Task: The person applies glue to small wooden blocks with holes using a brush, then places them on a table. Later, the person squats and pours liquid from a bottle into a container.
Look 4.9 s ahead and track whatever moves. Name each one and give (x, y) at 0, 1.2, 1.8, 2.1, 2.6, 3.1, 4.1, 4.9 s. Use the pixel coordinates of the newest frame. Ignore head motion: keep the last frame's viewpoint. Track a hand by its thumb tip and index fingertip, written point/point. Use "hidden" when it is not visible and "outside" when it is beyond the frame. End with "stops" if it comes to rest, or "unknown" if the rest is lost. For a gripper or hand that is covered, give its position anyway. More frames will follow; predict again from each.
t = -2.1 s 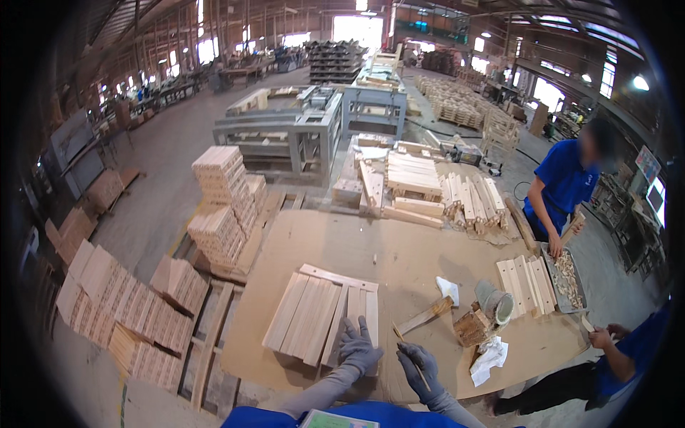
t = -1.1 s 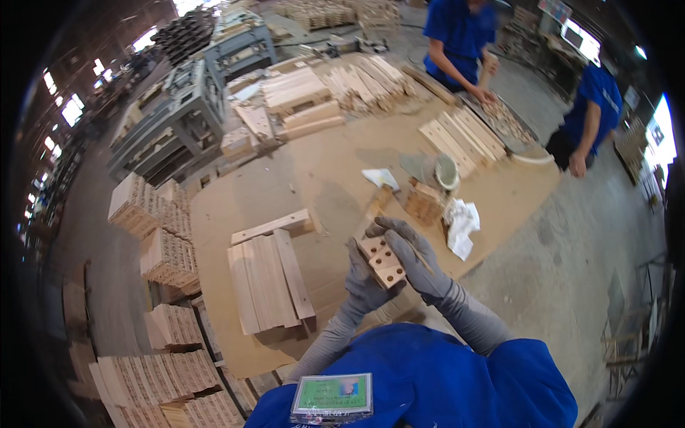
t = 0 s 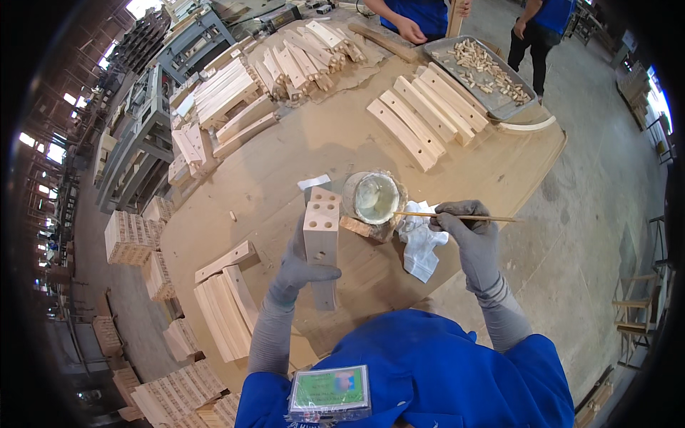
bundle of three drilled wooden pieces: (322, 235) (346, 239) (345, 241) (345, 241) (346, 241) (338, 240) (334, 282) (358, 294)
thin wooden glue brush: (455, 216) (429, 223) (430, 168) (420, 170) (434, 162) (405, 198) (417, 227) (395, 241)
left hand: (339, 276)/(320, 213) (354, 280)/(327, 210) (350, 281)/(324, 213) (354, 277)/(326, 214) (353, 273)/(328, 219) (352, 270)/(325, 223) (339, 300)/(316, 264) (362, 314)/(342, 272)
right hand: (445, 218)/(446, 210) (441, 218)/(440, 217) (396, 192)/(403, 189) (387, 198)/(397, 193) (416, 161)/(418, 165) (412, 198)/(409, 192) (418, 218)/(414, 219) (367, 272)/(367, 253)

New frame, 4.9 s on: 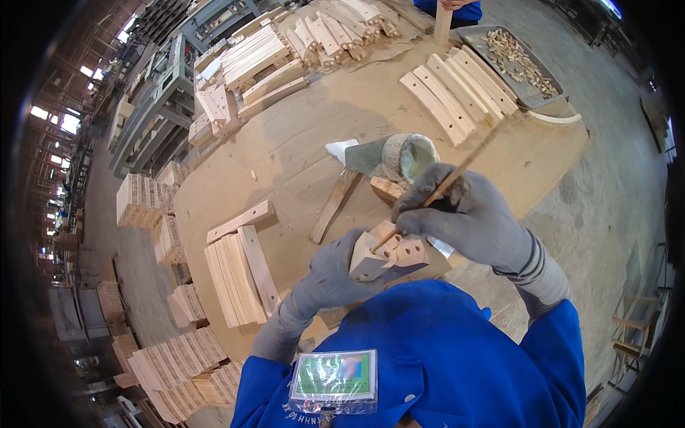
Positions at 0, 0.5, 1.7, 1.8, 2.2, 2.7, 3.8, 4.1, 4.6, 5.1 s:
bundle of three drilled wooden pieces: (383, 257) (379, 252) (402, 265) (401, 264) (362, 223) (376, 198) (362, 214) (368, 235) (373, 248) (380, 255)
thin wooden glue brush: (437, 193) (460, 179) (412, 203) (415, 203) (497, 173) (466, 192) (459, 163) (455, 141) (448, 158) (447, 174)
left hand: (385, 279)/(369, 232) (381, 276)/(363, 230) (418, 277)/(399, 229) (419, 281)/(390, 227) (379, 260)/(346, 189) (387, 231)/(359, 165) (375, 240)/(348, 181) (378, 264)/(353, 201) (385, 278)/(359, 211) (391, 285)/(364, 218)
right hand: (407, 222)/(405, 204) (424, 209)/(426, 190) (422, 197)/(413, 190) (436, 192)/(424, 187) (486, 170)/(486, 166) (451, 193)/(456, 187) (464, 153)/(464, 154) (421, 163)/(419, 160) (412, 193)/(417, 185) (411, 209)/(416, 199)

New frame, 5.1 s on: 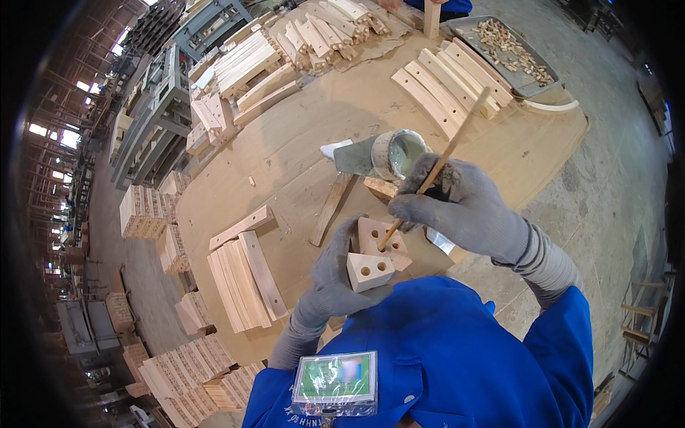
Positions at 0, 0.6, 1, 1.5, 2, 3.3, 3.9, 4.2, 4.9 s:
bundle of three drilled wooden pieces: (376, 256) (379, 258) (382, 260) (379, 252) (376, 245) (375, 260) (299, 263) (294, 291) (252, 208)
thin wooden glue brush: (435, 171) (460, 161) (445, 169) (458, 165) (468, 180) (440, 167) (451, 168) (397, 185) (301, 216)
left hand: (388, 285)/(358, 219) (389, 290)/(359, 221) (391, 292)/(365, 222) (393, 287)/(363, 217) (388, 278)/(358, 211) (385, 294)/(357, 223) (329, 289)/(276, 232) (313, 303)/(272, 247) (272, 214)/(256, 184)
right hand: (398, 209)/(404, 198) (420, 186)/(417, 173) (406, 208)/(409, 192) (443, 164)/(445, 158) (442, 173)/(444, 169) (402, 203)/(406, 184) (395, 180)/(381, 158) (290, 206)/(279, 199) (281, 234)/(258, 172)

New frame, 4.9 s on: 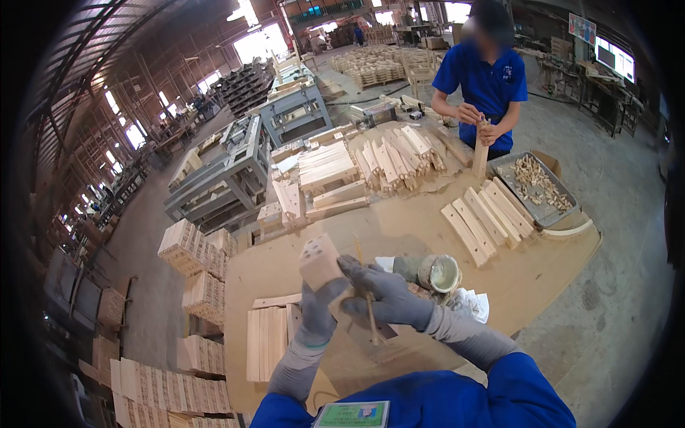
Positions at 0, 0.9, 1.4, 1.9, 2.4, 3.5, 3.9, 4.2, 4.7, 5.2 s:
bundle of three drilled wooden pieces: (334, 280) (387, 310) (384, 308) (410, 295) (409, 299) (392, 335) (395, 351) (397, 353) (402, 356) (403, 354)
thin wooden glue brush: (367, 294) (445, 278) (498, 282) (490, 290) (480, 316) (473, 265) (462, 282) (468, 282) (461, 289) (462, 285)
left hand: (346, 289)/(340, 266) (402, 338)/(384, 296) (391, 338)/(383, 300) (411, 323)/(406, 278) (412, 326)/(403, 281) (392, 365)/(388, 313) (389, 382)/(390, 330) (392, 385)/(393, 330) (395, 386)/(398, 330) (398, 383)/(401, 329)
right hand: (350, 303)/(346, 258) (451, 298)/(446, 271) (482, 282)/(485, 279) (468, 288)/(469, 285) (464, 316)/(468, 307) (455, 271)/(459, 271) (435, 303)/(440, 297) (440, 304)/(445, 300) (442, 298)/(444, 293) (442, 298)/(444, 291)

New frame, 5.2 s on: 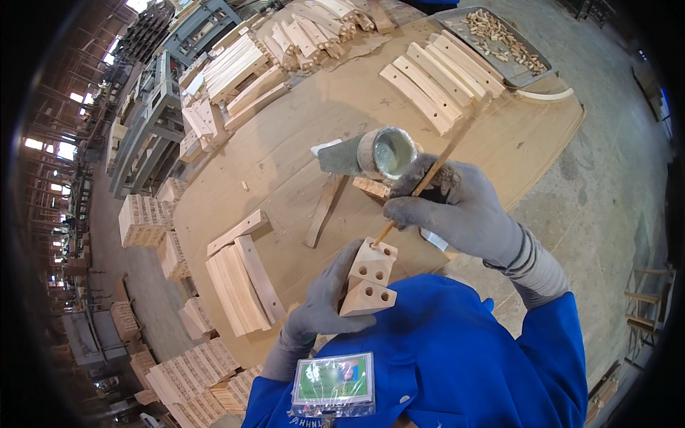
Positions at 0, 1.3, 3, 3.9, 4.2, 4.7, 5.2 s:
bundle of three drilled wooden pieces: (368, 278) (356, 202) (358, 258) (364, 265) (366, 264) (363, 260) (361, 257)
thin wooden glue brush: (426, 181) (456, 181) (417, 176) (412, 180) (410, 173) (411, 190) (416, 180)
left hand: (371, 319)/(358, 242) (368, 239)/(341, 175) (363, 298)/(341, 227) (369, 306)/(351, 231) (370, 305)/(353, 230) (368, 302)/(352, 229) (364, 298)/(349, 229)
right hand: (396, 207)/(398, 193) (440, 185)/(440, 178) (384, 215)/(389, 204) (375, 224)/(381, 209) (373, 222)/(381, 206) (384, 223)/(385, 208) (383, 226)/(381, 208)

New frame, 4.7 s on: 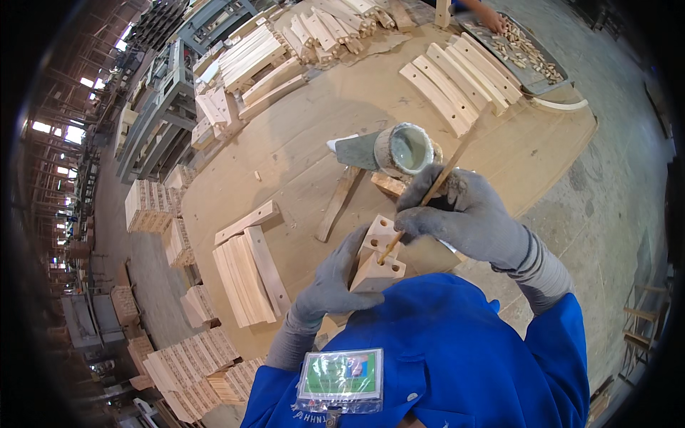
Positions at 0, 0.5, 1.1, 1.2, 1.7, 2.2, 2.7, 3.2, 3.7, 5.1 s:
bundle of three drilled wooden pieces: (377, 257) (375, 254) (357, 187) (369, 186) (369, 204) (363, 205) (372, 195) (376, 191) (364, 186) (459, 72)
thin wooden glue brush: (433, 188) (440, 178) (465, 167) (471, 174) (462, 199) (461, 206) (470, 135) (460, 108) (506, 113) hidden
left hand: (379, 299)/(366, 225) (376, 295)/(363, 225) (371, 230)/(353, 175) (379, 225)/(363, 166) (382, 240)/(357, 174) (377, 241)/(352, 178) (383, 233)/(361, 166) (390, 231)/(366, 163) (374, 229)/(352, 158) (302, 240)/(290, 222)
right hand: (406, 220)/(406, 206) (406, 223)/(403, 205) (441, 164)/(445, 167) (445, 169)/(448, 167) (445, 202)/(449, 194) (444, 207)/(449, 202) (465, 120)/(462, 122) (430, 145)/(428, 137) (490, 121)/(473, 110) (452, 66)/(453, 50)

